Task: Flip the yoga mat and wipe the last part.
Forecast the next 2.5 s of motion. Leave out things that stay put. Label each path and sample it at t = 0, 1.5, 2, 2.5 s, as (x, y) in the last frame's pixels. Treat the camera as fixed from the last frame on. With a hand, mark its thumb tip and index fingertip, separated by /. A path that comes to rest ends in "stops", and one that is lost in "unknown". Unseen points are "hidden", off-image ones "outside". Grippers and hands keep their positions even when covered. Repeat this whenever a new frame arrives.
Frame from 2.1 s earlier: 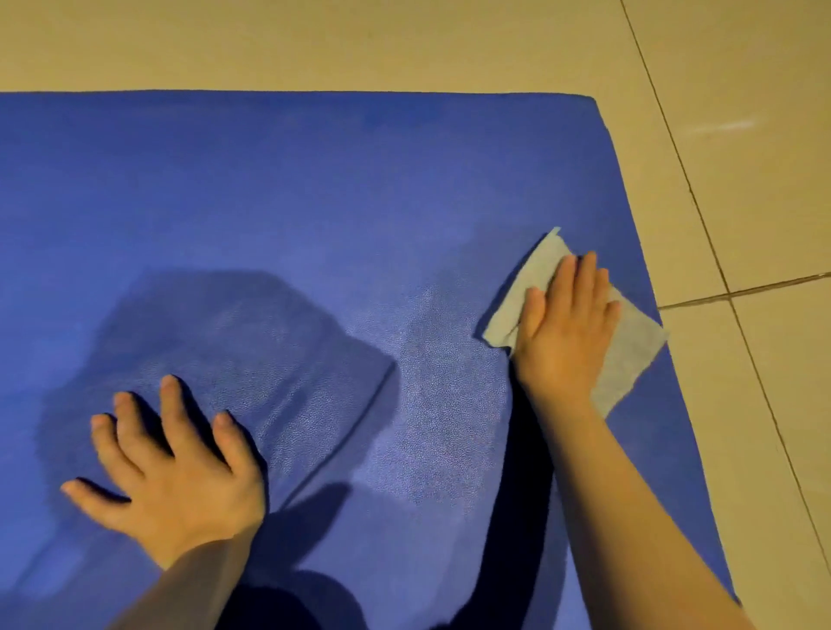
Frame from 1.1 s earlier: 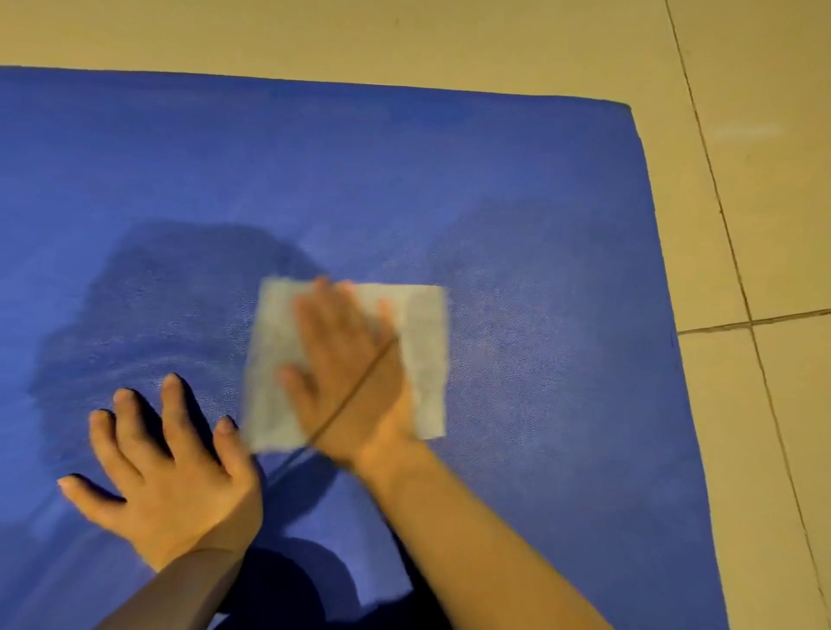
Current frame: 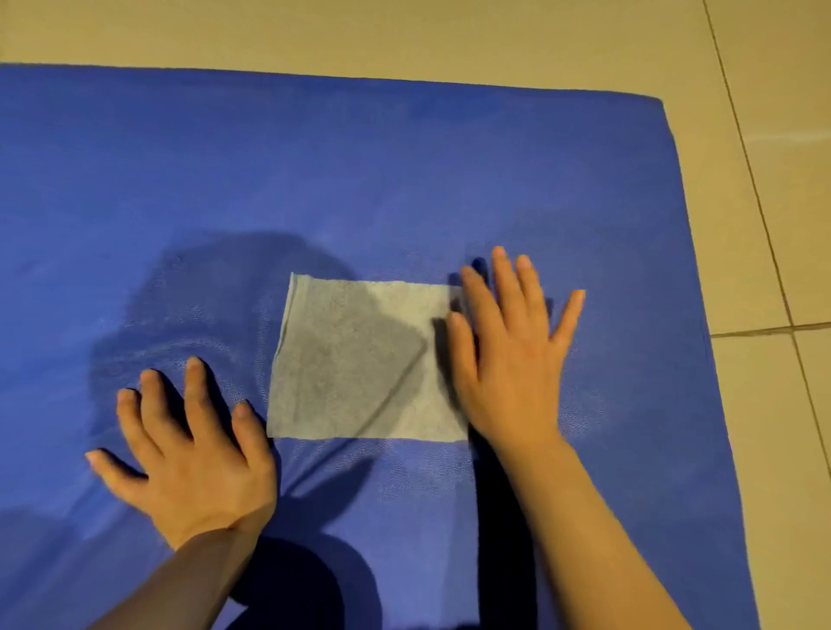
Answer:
white wet wipe: (370, 360) (242, 385) (392, 351) (441, 254)
left hand: (232, 409)/(185, 371) (284, 325)/(216, 305) (448, 346)/(439, 288) (491, 232)/(449, 186)
right hand: (456, 314)/(467, 276) (593, 302)/(636, 268) stops

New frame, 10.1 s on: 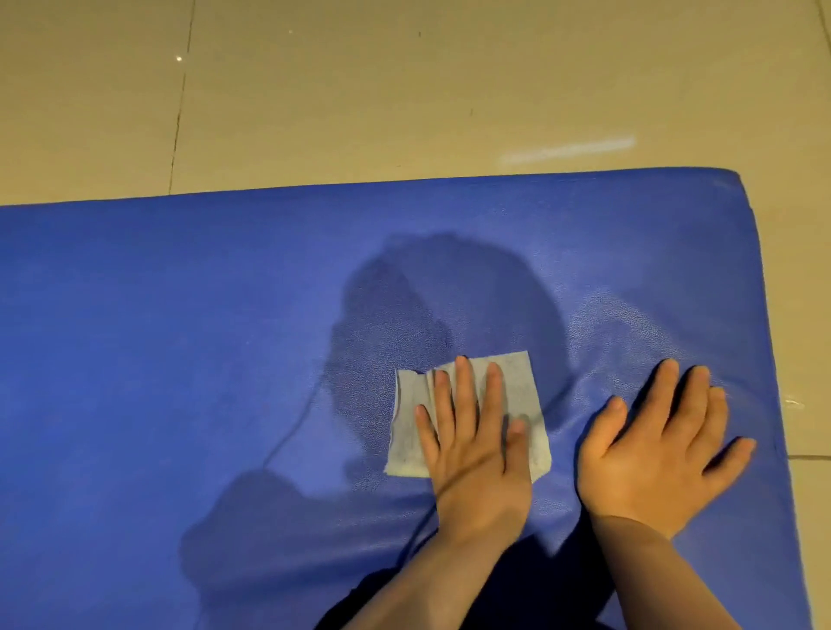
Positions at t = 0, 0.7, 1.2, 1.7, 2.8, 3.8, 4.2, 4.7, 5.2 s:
white wet wipe: (469, 418) (466, 421) (504, 401) (614, 427) (718, 499) (520, 455) (586, 443) (322, 413) (390, 474)
left hand: (529, 417)/(511, 357) (336, 430)/(314, 387) (342, 425)/(318, 384) (329, 423)/(311, 383) (337, 433)/(314, 384) (338, 435)/(319, 386) (203, 534)/(194, 482) (202, 531)/(192, 482) (197, 536)/(190, 482)
right hand: (628, 403)/(687, 371) (623, 402)/(677, 370) (461, 404)/(474, 360) (561, 408)/(608, 385) (646, 495)/(707, 438) (445, 473)/(486, 413) (496, 419)/(575, 383) (274, 452)/(290, 397) (320, 458)/(383, 427)

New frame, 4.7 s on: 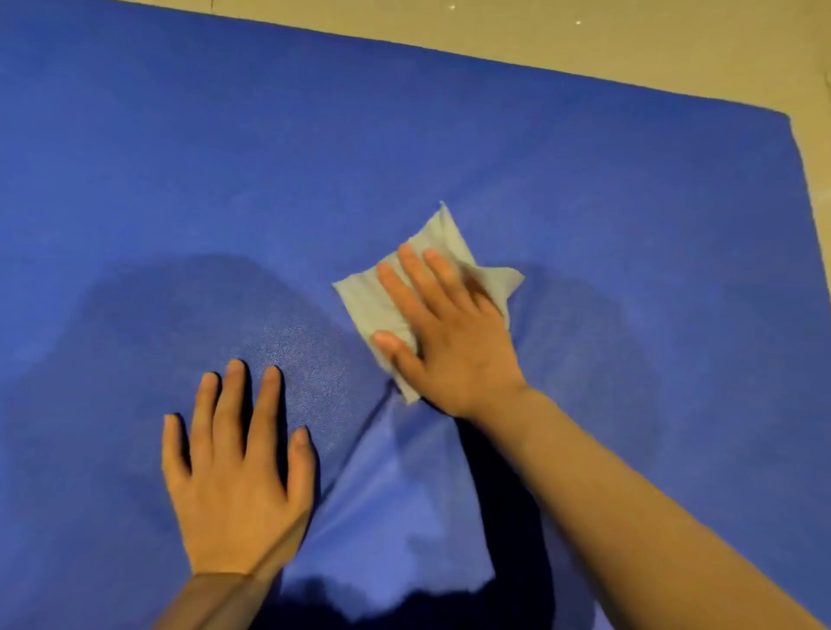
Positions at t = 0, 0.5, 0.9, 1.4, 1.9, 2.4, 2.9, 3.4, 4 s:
white wet wipe: (426, 299) (509, 360) (675, 357) (413, 357) (815, 447) (456, 372) (713, 569) (760, 546) (479, 602)
right hand: (386, 331)/(394, 275) (445, 337)/(505, 310) (619, 350)/(654, 316) (373, 400)/(380, 335) (776, 418)/(823, 410) (402, 412)/(432, 342) (663, 505)/(716, 516) (705, 526)/(758, 487) (402, 623)/(451, 545)

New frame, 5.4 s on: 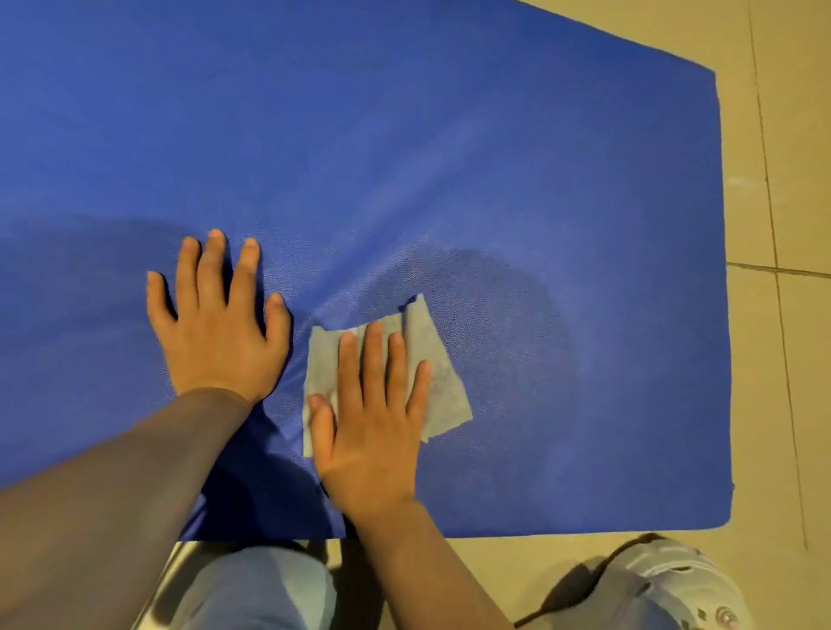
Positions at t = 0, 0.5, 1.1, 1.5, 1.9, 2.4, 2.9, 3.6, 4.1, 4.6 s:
white wet wipe: (383, 377) (447, 278) (555, 351) (531, 288) (496, 313) (501, 327) (449, 291) (482, 359) (443, 352) (587, 307)
right hand: (321, 390)/(357, 337) (384, 288)/(414, 240) (497, 357)/(531, 316) (481, 264)/(528, 245) (430, 340)/(463, 286) (429, 328)/(478, 287) (383, 310)/(404, 259) (429, 353)/(472, 322) (380, 361)/(417, 314) (547, 282)/(600, 272)

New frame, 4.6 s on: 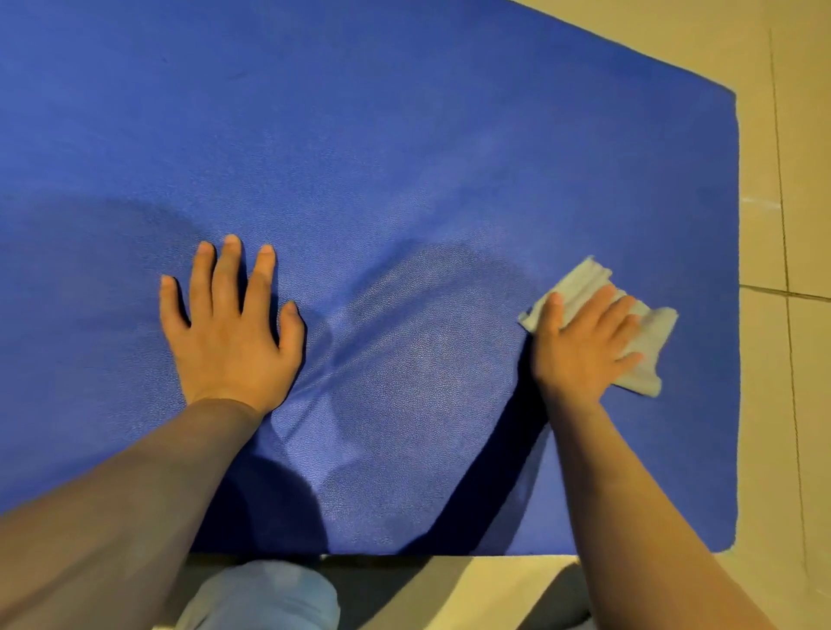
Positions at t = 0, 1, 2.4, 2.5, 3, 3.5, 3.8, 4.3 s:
white wet wipe: (601, 325) (461, 466) (561, 440) (552, 439) (574, 531) outside (776, 628) outside
blue yoga mat: (351, 266) (351, 266) (351, 266) (351, 266) (351, 266) (351, 266) (351, 266) (362, 298)
left hand: (282, 300)/(251, 249) (284, 300)/(254, 249) (285, 304)/(257, 251) (286, 306)/(258, 254) (290, 484)/(282, 383) (335, 496)/(343, 447) (453, 573)/(475, 463) (440, 542)/(443, 498)
right hand: (562, 298)/(615, 289) (419, 465)/(456, 425) (534, 438)/(554, 397) (537, 430)/(552, 395) (617, 523)/(563, 495) (739, 617)/(644, 624) outside/(745, 571) outside

